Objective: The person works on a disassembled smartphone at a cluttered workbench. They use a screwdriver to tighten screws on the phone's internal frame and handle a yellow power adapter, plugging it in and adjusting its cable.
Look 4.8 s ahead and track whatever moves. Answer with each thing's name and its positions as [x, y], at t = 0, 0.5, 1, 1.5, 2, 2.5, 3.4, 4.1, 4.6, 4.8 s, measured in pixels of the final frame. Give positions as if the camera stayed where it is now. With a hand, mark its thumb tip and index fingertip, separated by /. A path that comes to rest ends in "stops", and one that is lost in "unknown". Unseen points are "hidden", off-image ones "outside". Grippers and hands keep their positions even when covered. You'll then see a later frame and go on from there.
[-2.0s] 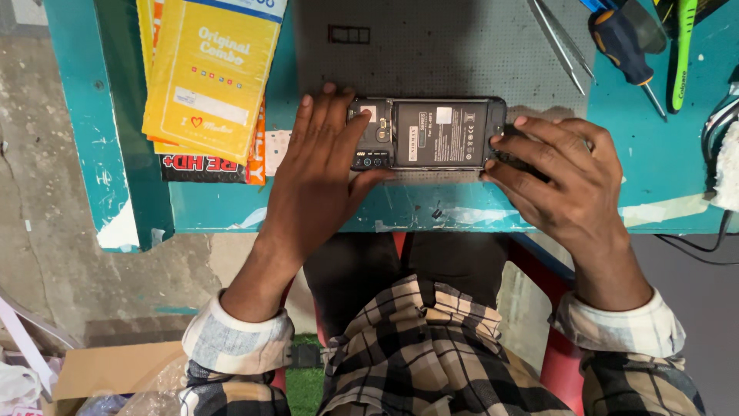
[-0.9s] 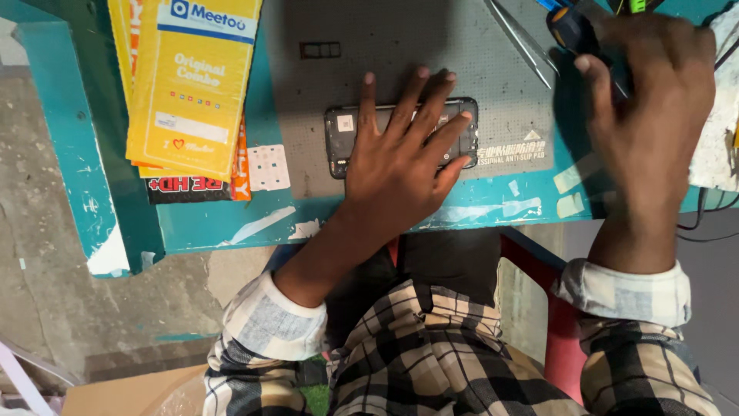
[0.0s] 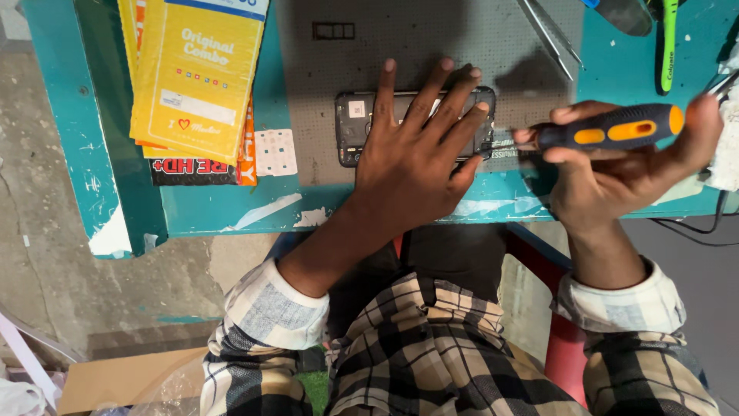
black and orange screwdriver: [600, 129] [582, 147] [566, 153] [545, 163] [532, 156] [545, 154] [545, 142] [552, 126] [564, 126] [561, 129]
right hand: [553, 138]/[693, 117] [531, 160]/[643, 148] [528, 162]/[616, 148] [514, 142]/[564, 155] [485, 165]/[567, 150] [519, 152]/[587, 141] [519, 158]/[578, 131] [502, 145]/[594, 117] [512, 151]/[609, 110] [503, 155]/[598, 108]

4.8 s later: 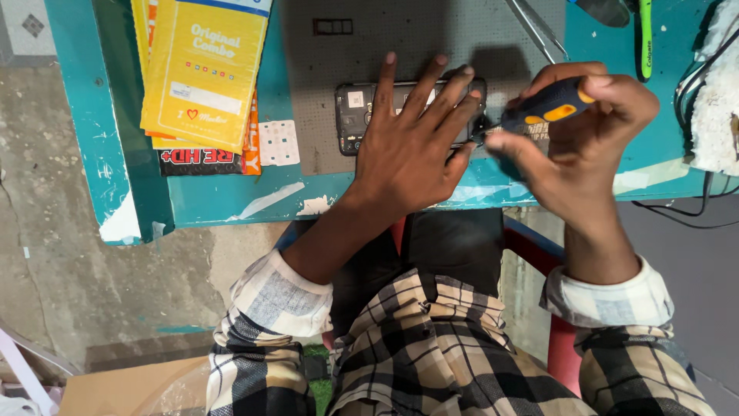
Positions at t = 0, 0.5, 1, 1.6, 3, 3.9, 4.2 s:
black and orange screwdriver: [547, 106] [541, 99] [523, 110] [604, 114] [500, 214] outside outside
left hand: [471, 146]/[470, 94] [470, 145]/[468, 108] [462, 139]/[465, 131] [456, 128]/[447, 126] [448, 174]/[453, 178] [461, 234]/[466, 225] [458, 233]/[466, 224]
right hand: [495, 140]/[581, 84] [500, 131]/[576, 82] [492, 146]/[550, 97] [572, 128]/[660, 104] [473, 195]/[475, 177] outside [726, 135]/outside

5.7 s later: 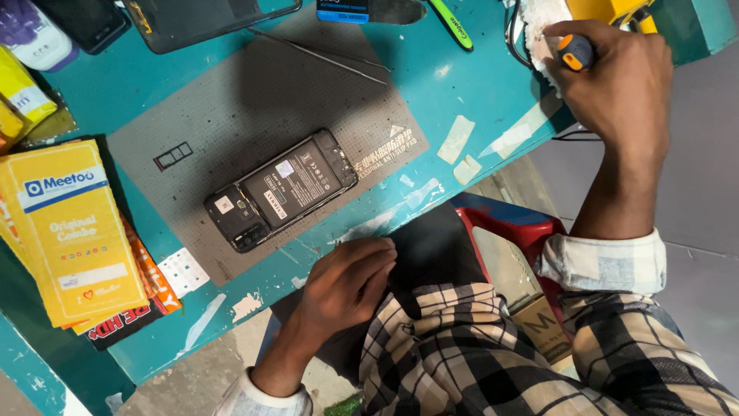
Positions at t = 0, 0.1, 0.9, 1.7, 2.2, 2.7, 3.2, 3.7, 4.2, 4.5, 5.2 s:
black and orange screwdriver: [575, 52] [577, 51] [576, 49] [476, 105] [386, 225] [372, 228] [367, 236] [371, 239] [367, 238] [363, 240] [360, 242]
worn white cloth pad: [540, 30] [540, 30] [540, 30] [540, 30] [540, 30] [540, 30] [540, 30] [565, 22] [568, 25] stops
black power cable: [509, 44] [509, 44] [509, 44] [509, 44] [509, 44] [509, 44] [509, 44] [516, 55] [516, 58] [516, 60] [514, 68]
left hand: [391, 263]/[391, 255] [391, 263]/[390, 255] [390, 264]/[390, 256] [388, 260]/[388, 245] [378, 259]/[377, 253] [365, 252]/[375, 238] [364, 258]/[374, 245] [363, 262]/[372, 241] [363, 261]/[372, 243] [363, 263]/[371, 254] [362, 264]/[368, 251]
right hand: [558, 61]/[560, 34] [558, 61]/[561, 35] [554, 63]/[559, 28] [461, 126]/[468, 73] [379, 253]/[374, 204] [400, 213]/[394, 181] [551, 108]/[587, 70] [602, 75]/[611, 58] [608, 71]/[609, 69] [593, 93]/[587, 77] [604, 96]/[590, 72]

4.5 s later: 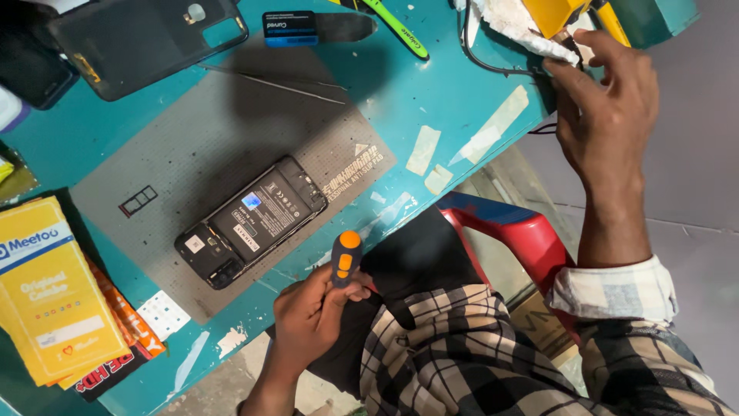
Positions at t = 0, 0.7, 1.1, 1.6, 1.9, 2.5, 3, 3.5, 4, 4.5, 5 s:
black and orange screwdriver: [345, 259] [343, 260] [343, 262] [343, 262] [344, 263] [353, 261] [364, 254] [380, 256] [347, 248] [352, 257] [351, 236]
yellow power adapter: [557, 13] [553, 15] [554, 21] [553, 26] [552, 26] [549, 20] [553, 15] [488, 32] stops
worn white cloth pad: [516, 25] [522, 27] [523, 31] [522, 38] [519, 33] [513, 26] [510, 38] [495, 40] stops
left hand: [347, 282]/[354, 272] [347, 283]/[352, 268] [348, 284]/[354, 269] [346, 285]/[350, 271] [348, 284]/[353, 270] [348, 282]/[355, 260] [349, 280]/[359, 264] [363, 282]/[367, 261] [352, 270]/[341, 262] [352, 263]/[341, 251] [355, 253]/[344, 248]
right hand: [561, 86]/[551, 71] [573, 86]/[554, 65] [595, 92]/[568, 64] [541, 99]/[550, 75] [546, 90]/[538, 65] [539, 90]/[537, 75] [515, 100]/[519, 91] [350, 192]/[350, 180] [362, 259]/[355, 254] [377, 237]/[368, 234] [366, 249]/[348, 224]

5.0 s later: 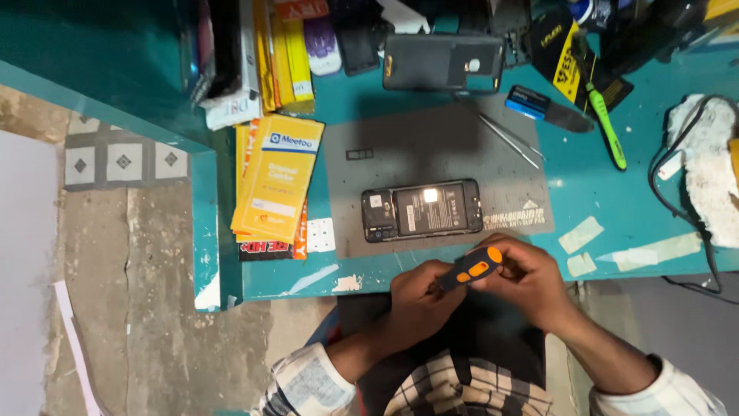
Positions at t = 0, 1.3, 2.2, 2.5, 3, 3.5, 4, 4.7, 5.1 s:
black and orange screwdriver: [469, 269] [590, 285] [572, 322] [573, 324] [597, 311] [573, 241] [550, 177] [532, 182] [533, 181]
left hand: [465, 284]/[458, 274] [445, 258]/[459, 253] [445, 254]/[463, 256] [448, 256]/[465, 256] [472, 280]/[479, 269] [492, 255]/[491, 249] [459, 211]/[486, 193] stops
right hand: [474, 287]/[470, 259] [542, 282]/[669, 270] [646, 355]/[547, 298] [652, 358]/[544, 296] [694, 327]/[569, 285] [531, 260]/[616, 247] [513, 190]/[590, 165] [496, 192]/[566, 170] [496, 191]/[566, 170]

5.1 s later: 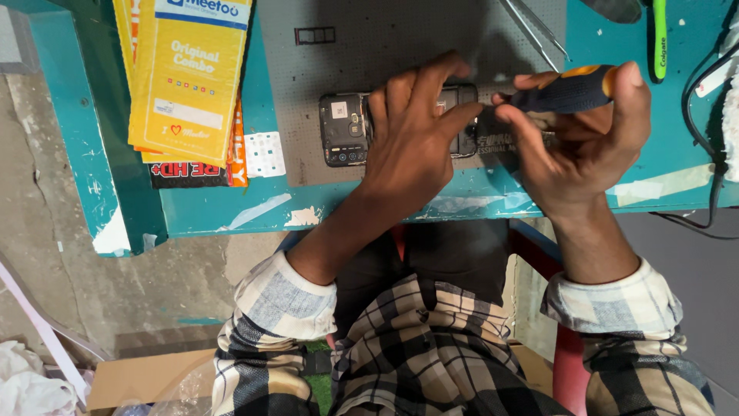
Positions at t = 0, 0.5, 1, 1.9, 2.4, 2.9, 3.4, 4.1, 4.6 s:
black and orange screwdriver: [559, 91] [570, 78] [573, 76] [546, 82] [536, 88] [532, 77] [524, 78] [519, 77] [516, 82]
left hand: [440, 125]/[476, 107] [448, 127]/[480, 105] [449, 130]/[479, 111] [482, 145]/[469, 96] [482, 142]/[469, 95] [478, 141]/[468, 97] [473, 140]/[466, 98] [470, 130]/[468, 101] [465, 123]/[470, 100]
right hand: [499, 102]/[629, 76] [513, 99]/[637, 64] [517, 93]/[641, 58] [492, 114]/[582, 56] [494, 112]/[578, 60] [485, 117]/[566, 49] [488, 109]/[555, 49] [489, 104]/[556, 44] [480, 105]/[548, 46]

